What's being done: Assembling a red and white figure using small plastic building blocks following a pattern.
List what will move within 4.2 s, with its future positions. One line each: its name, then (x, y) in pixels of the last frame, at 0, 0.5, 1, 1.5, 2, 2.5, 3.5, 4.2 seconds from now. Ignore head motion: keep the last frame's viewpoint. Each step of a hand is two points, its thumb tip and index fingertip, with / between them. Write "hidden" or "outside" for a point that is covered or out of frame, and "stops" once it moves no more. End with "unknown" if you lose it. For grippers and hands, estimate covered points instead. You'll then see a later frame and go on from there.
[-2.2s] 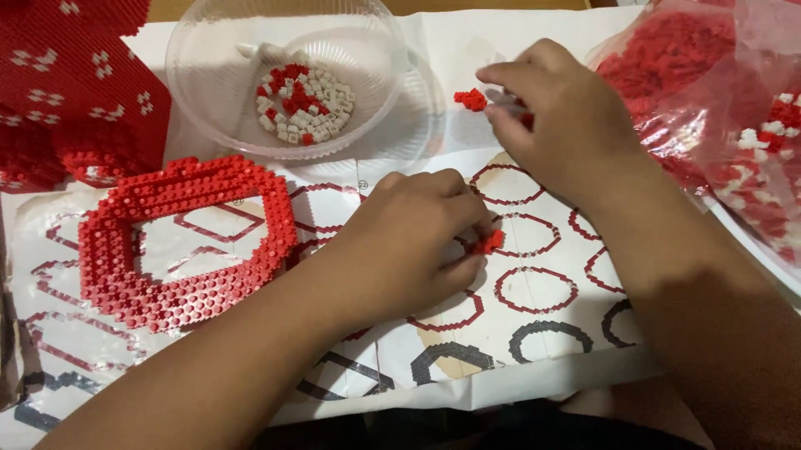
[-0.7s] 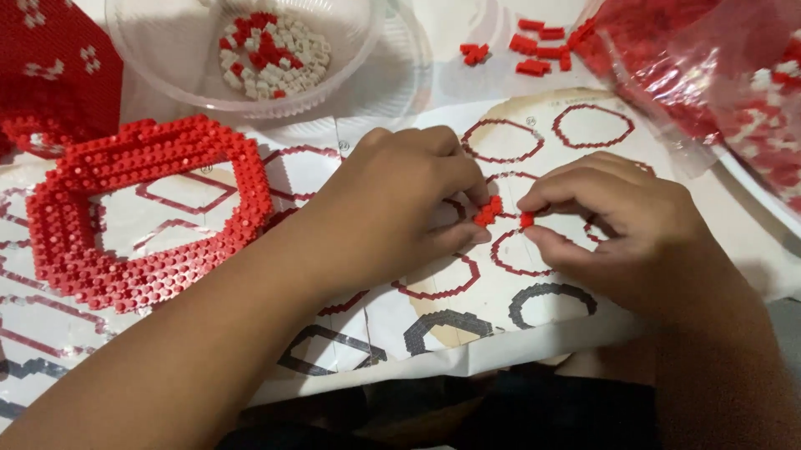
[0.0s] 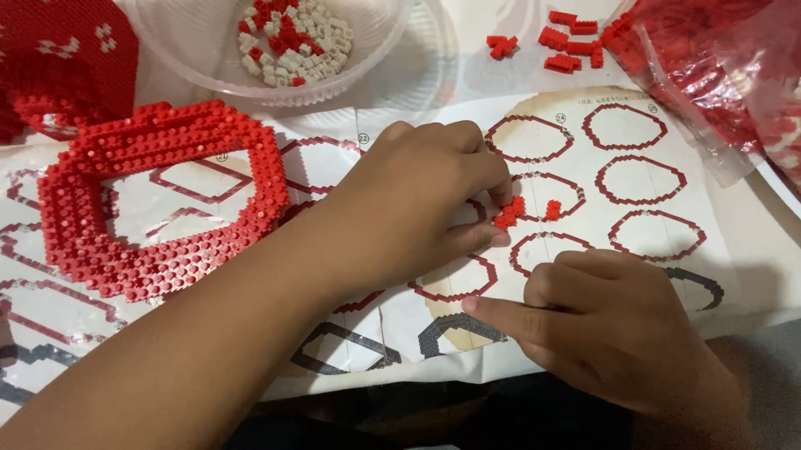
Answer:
short red block: (553, 210) (553, 210) (553, 210) (553, 210) (553, 210) (538, 213) (530, 209) (524, 211)
left hand: (499, 240)/(502, 208) (498, 240)/(503, 210) (498, 240)/(502, 211) (496, 239)/(502, 209) (508, 262)/(495, 219) (505, 250)/(507, 230) (503, 248)/(498, 230) (496, 246)/(501, 226)
right hand: (513, 319)/(472, 307) (508, 316)/(473, 294) (505, 322)/(507, 322) (529, 309)/(497, 299) (559, 231)/(568, 190) (541, 226)/(547, 203) (536, 221)/(538, 203) (533, 214)/(527, 215)

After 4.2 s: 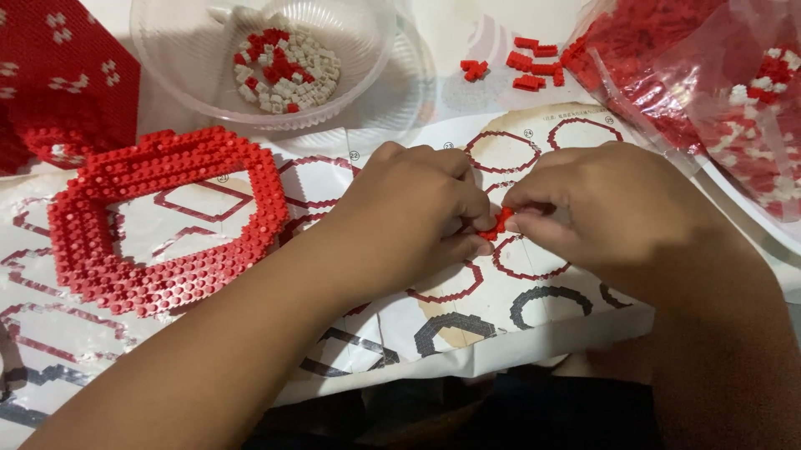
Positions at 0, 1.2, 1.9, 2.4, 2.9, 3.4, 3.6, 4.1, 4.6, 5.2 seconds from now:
stepped strip of red blocks: (493, 229) (500, 224) (525, 235) (531, 236) (534, 242) (531, 242) (537, 241) (544, 223) (515, 233) (511, 234)
left hand: (482, 249)/(486, 230) (486, 251)/(493, 214) (500, 253)/(534, 214) (528, 251)/(542, 254) (537, 258)/(535, 265) (533, 258)/(534, 267) (534, 256)/(542, 258) (534, 225)/(536, 198) (473, 234)/(488, 228) (481, 220)/(486, 218)
right hand: (514, 218)/(508, 219) (565, 228)/(538, 191) (539, 241)/(545, 238) (548, 246)/(551, 239) (540, 247)/(550, 248) (536, 249)/(546, 248) (547, 244)/(553, 246) (545, 237)/(547, 210) (526, 235)/(527, 193) (526, 236)/(525, 204)

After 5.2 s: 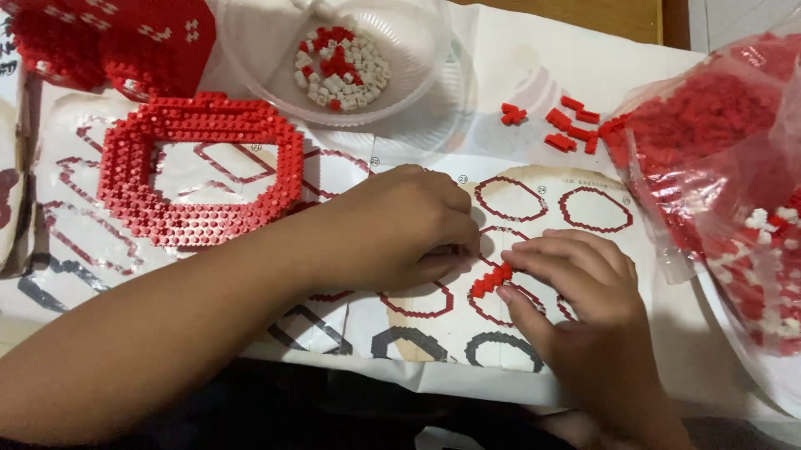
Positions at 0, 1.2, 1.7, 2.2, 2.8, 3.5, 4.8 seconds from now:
tiny red block: hidden hidden hidden (500, 173) (483, 206) (492, 208) (501, 218)
left hand: (464, 259)/(470, 259) (462, 274)/(473, 256) (453, 275)/(468, 257) (463, 196)/(479, 192) (472, 210)/(471, 217) (466, 208)/(470, 202) (465, 280)/(481, 267)
right hand: (503, 286)/(510, 258) (366, 74)/(374, 73) (344, 64)/(339, 52) (494, 178)/(505, 154) (480, 214)/(489, 198) (502, 214)/(502, 203) (504, 225)/(502, 207)

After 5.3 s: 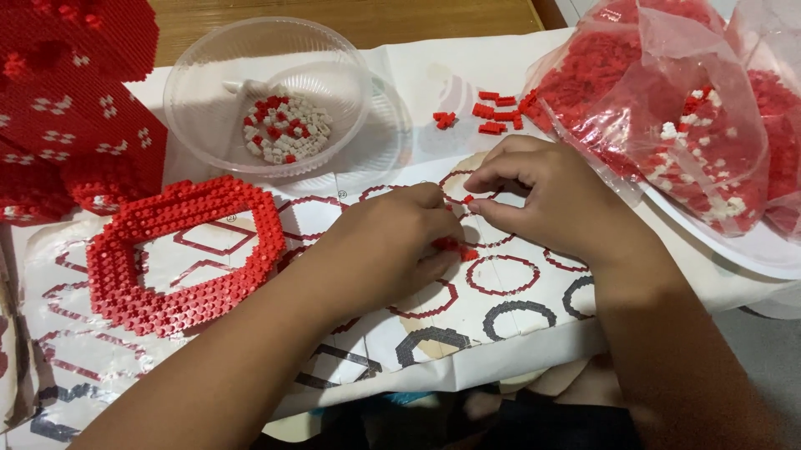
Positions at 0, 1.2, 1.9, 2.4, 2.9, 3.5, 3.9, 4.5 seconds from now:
tiny red block: (468, 200) (448, 209) stops
left hand: (445, 260)/(455, 238) (431, 238)/(431, 242) (432, 240)/(433, 244) (429, 239)/(432, 243) (452, 258)/(443, 259) (452, 259)/(443, 255) (450, 259)/(447, 251) (452, 260)/(448, 250)
right hand: (476, 204)/(471, 186) (462, 241)/(464, 234) (463, 240)/(462, 234) (474, 239)/(462, 236) (526, 255)/(483, 244) (506, 245)/(477, 252) (530, 249)/(488, 239) (508, 247)/(487, 262)

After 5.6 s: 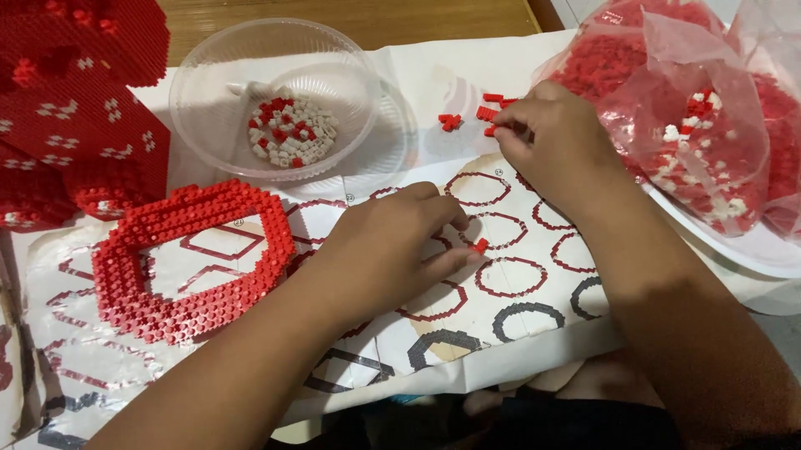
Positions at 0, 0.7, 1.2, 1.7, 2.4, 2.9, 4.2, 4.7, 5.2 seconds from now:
stepped strip of red blocks: (476, 249) (467, 254) (467, 254) (467, 254) (456, 253) (461, 252) (480, 269) stops
oblong red block: (492, 131) (457, 190) (457, 191) (469, 194) (490, 205) (503, 224) (493, 268) stops
left hand: (469, 258)/(458, 232) (457, 193)/(450, 204) (451, 191)/(447, 199) (466, 197)/(466, 184) (456, 262)/(463, 256) (450, 265)/(470, 250) (459, 273)/(485, 267) stops
right hand: (502, 131)/(496, 122) (465, 202)/(463, 182) (481, 158)/(474, 135) (468, 214)/(459, 177) (491, 220)/(491, 207) (515, 228)/(510, 222) (510, 276)/(510, 274) (519, 272)/(508, 272) (508, 276)/(501, 272)

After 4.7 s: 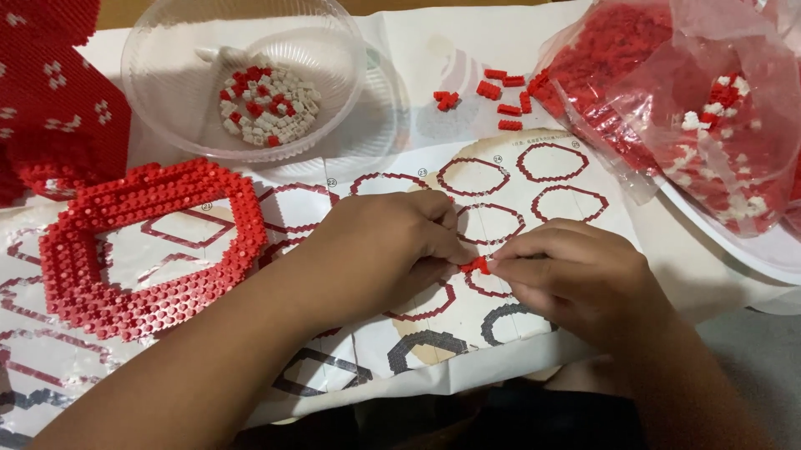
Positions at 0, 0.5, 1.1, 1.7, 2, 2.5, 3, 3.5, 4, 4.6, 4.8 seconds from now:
stepped strip of red blocks: (469, 265) (470, 266) (474, 265) (475, 228) (493, 228) (492, 239) (488, 238) (488, 239) (486, 271) (477, 269) (477, 263)
left hand: (449, 267)/(475, 269) (447, 267)/(475, 268) (455, 265)/(473, 252) (465, 242)/(478, 230) (470, 253)/(495, 237) (481, 258)/(501, 258) (479, 259)/(499, 259) (480, 260)/(498, 261) (465, 235)/(484, 232) (483, 310)/(471, 259) (455, 286)/(456, 275)
right hand: (513, 271)/(501, 272) (501, 276)/(493, 272) (523, 265)/(495, 248) (501, 231)/(497, 216) (504, 223)/(507, 224) (507, 232)/(512, 225) (503, 231)/(509, 226) (500, 231)/(507, 226) (502, 237)/(510, 244) (542, 190)/(525, 199) (561, 197)/(548, 194)

